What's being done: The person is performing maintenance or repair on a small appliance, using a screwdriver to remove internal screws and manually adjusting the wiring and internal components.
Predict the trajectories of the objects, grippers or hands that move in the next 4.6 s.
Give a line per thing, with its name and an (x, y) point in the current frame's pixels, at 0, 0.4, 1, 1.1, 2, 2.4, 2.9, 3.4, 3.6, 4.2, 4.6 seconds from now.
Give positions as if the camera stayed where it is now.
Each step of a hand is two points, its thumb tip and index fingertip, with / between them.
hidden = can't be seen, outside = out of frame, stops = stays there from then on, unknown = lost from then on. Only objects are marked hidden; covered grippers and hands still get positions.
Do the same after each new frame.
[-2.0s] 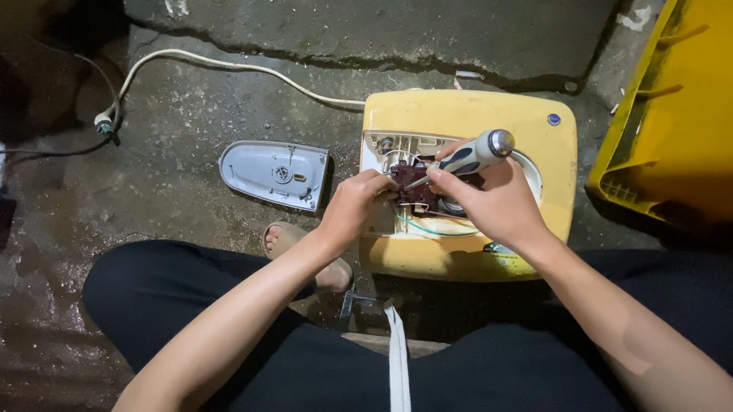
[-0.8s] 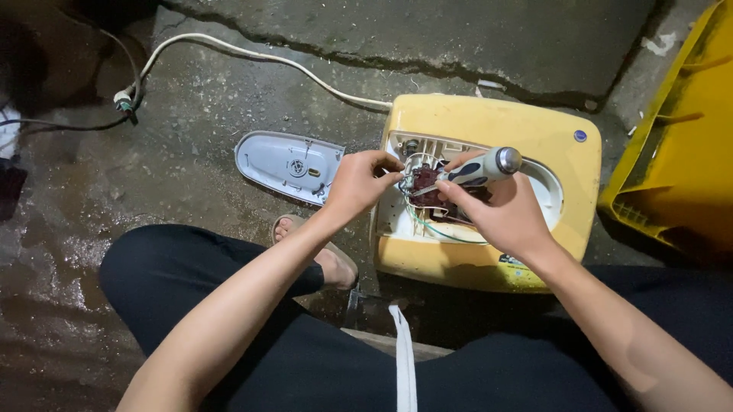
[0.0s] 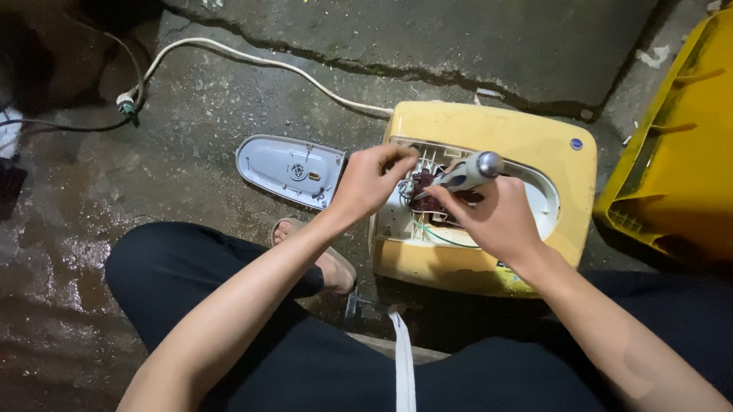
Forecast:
grey and blue screwdriver: (458, 177) (463, 179) (453, 184) (448, 191) (465, 184) (465, 187) (451, 183) (453, 183) (447, 172) (457, 175) (450, 188)
left hand: (413, 162)/(418, 157) (488, 182)/(489, 156) (464, 207)/(484, 197) (459, 209)/(493, 172) (393, 189)/(397, 175) (393, 195)/(395, 193) (399, 193)/(396, 195) stops
right hand: (431, 188)/(440, 183) (444, 196)/(445, 195) (436, 215)/(434, 198) (444, 220)/(440, 216) (430, 201)/(430, 185) (439, 201)/(452, 182) (426, 206)/(443, 173) (415, 189)/(425, 180) (425, 186)/(424, 157) (450, 184)/(461, 122) (433, 210)/(429, 166)

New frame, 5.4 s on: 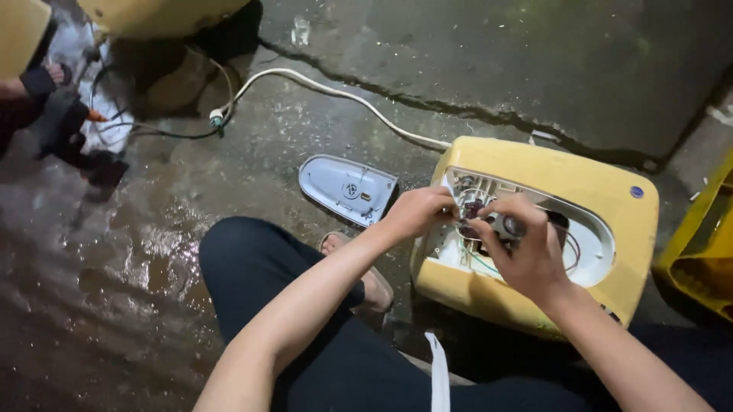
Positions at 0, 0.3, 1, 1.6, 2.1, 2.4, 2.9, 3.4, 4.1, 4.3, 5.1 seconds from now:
grey and blue screwdriver: (502, 223) (498, 223) (495, 207) (508, 225) (508, 220) (497, 211) (506, 224) (506, 230) (500, 225) (507, 208) (621, 203)
left hand: (454, 220)/(446, 216) (454, 219)/(448, 214) (488, 154)/(487, 156) (511, 232)/(548, 221) (514, 221)/(526, 210) (520, 222)/(530, 196) (516, 239)/(544, 219) (507, 246)/(537, 228) (502, 225)/(530, 213) (490, 168)/(496, 153) (460, 250)/(477, 211)
right hand: (473, 222)/(499, 202) (468, 227)/(480, 207) (463, 210)/(480, 198) (481, 236)/(465, 211) (487, 247)/(479, 233) (490, 235)/(492, 231) (496, 242)/(489, 236) (481, 236)/(482, 217) (459, 232)/(478, 231) (492, 224)/(500, 208) (595, 211)/(615, 198)

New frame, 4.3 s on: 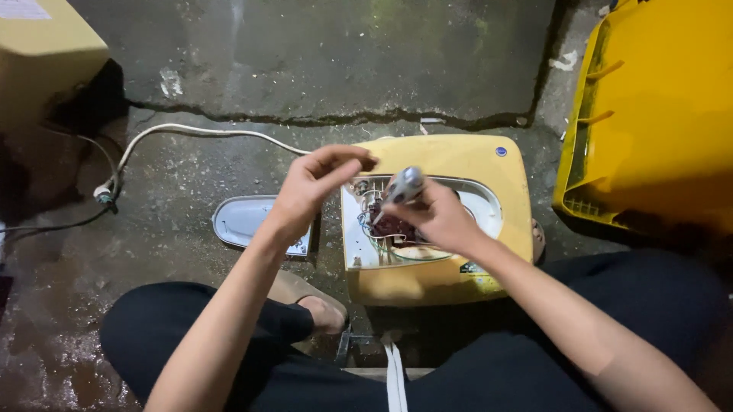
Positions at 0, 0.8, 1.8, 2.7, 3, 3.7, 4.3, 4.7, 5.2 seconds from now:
grey and blue screwdriver: (396, 195) (481, 162) (467, 160) (465, 163) (472, 162) (473, 164) (472, 162) (460, 166) (454, 172)
left hand: (362, 165)/(368, 149) (383, 243)/(385, 203) (379, 227)/(380, 199) (380, 226)/(384, 203) (380, 228)/(384, 204) (381, 225)/(384, 204) (381, 226)/(384, 205) (379, 221)/(382, 201) (246, 187)/(248, 183)
right hand: (387, 212)/(391, 196) (464, 175)/(476, 159) (454, 179)/(462, 160) (445, 176)/(458, 164) (450, 170)/(466, 164) (451, 171)/(464, 165) (449, 172)/(462, 165) (438, 183)/(451, 170) (438, 186)/(439, 173)

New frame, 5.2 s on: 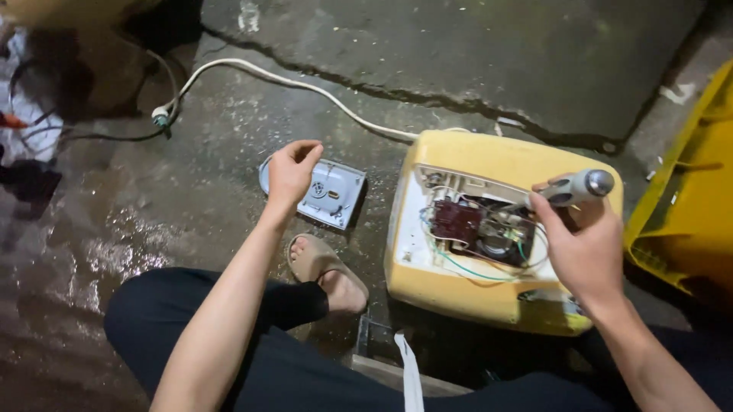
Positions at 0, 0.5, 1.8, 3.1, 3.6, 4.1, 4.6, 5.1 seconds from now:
grey and blue screwdriver: (561, 192) (564, 177) (602, 170) (637, 213) (593, 228) (583, 229) (560, 238) (591, 255)
left hand: (318, 151)/(318, 147) (302, 205)/(298, 205) (317, 217)/(313, 215) (454, 212)/(449, 176) (454, 228)/(455, 220) (447, 225)/(454, 212) (564, 237)/(575, 203) (594, 268)/(596, 258)
right hand: (537, 203)/(541, 189) (552, 180)/(549, 177) (596, 171)/(586, 172) (630, 209)/(629, 211) (570, 233)/(586, 223) (550, 235)/(569, 224) (534, 243)/(557, 239) (544, 238)/(549, 254)

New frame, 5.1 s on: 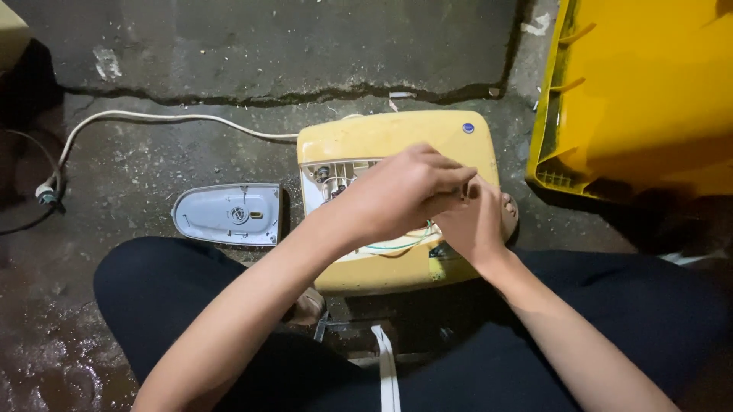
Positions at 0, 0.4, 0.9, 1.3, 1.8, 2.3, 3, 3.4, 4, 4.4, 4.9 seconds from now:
grey and blue screwdriver: (464, 189) (457, 184) (455, 183) (450, 183) (454, 180) (442, 172) (447, 171) (446, 176) stops
left hand: (460, 200)/(461, 191) (464, 198)/(465, 178) (452, 197)/(465, 170) (454, 186)/(471, 172) (453, 192)/(463, 167) (458, 178)/(438, 163) (455, 186)/(449, 151) (462, 204)/(467, 146) (461, 190)/(453, 159) (449, 198)/(483, 144) (454, 192)/(459, 156)
right hand: (431, 187)/(439, 200) (430, 196)/(437, 189) (437, 197)/(448, 194) (436, 198)/(441, 195) (441, 203)/(449, 192) (434, 200)/(432, 167) (435, 201)/(438, 185) (436, 201)/(437, 194) (437, 204)/(436, 200) (438, 200)/(435, 202) (432, 207)/(433, 203)

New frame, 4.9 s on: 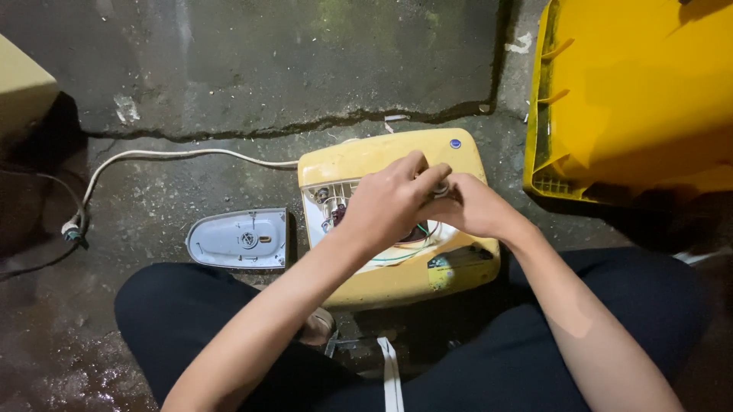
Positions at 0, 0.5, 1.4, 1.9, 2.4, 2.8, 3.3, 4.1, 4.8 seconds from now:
grey and blue screwdriver: (439, 189) (433, 187) (428, 182) (431, 198) (431, 189) (431, 192) (445, 194) (446, 183) (478, 160)
left hand: (444, 201)/(446, 167) (435, 202)/(459, 164) (448, 194)/(438, 169) (455, 218)/(467, 176) (448, 203)/(443, 170) (453, 210)/(441, 173) (450, 216)/(453, 175) (400, 217)/(402, 207) (405, 200)/(408, 196)
right hand: (426, 217)/(427, 214) (430, 208)/(432, 209) (419, 208)/(421, 197) (420, 207)/(423, 206) (422, 213)/(424, 210) (422, 210)/(424, 206) (415, 216)/(425, 214) (423, 208)/(419, 188) (447, 181)/(442, 164)

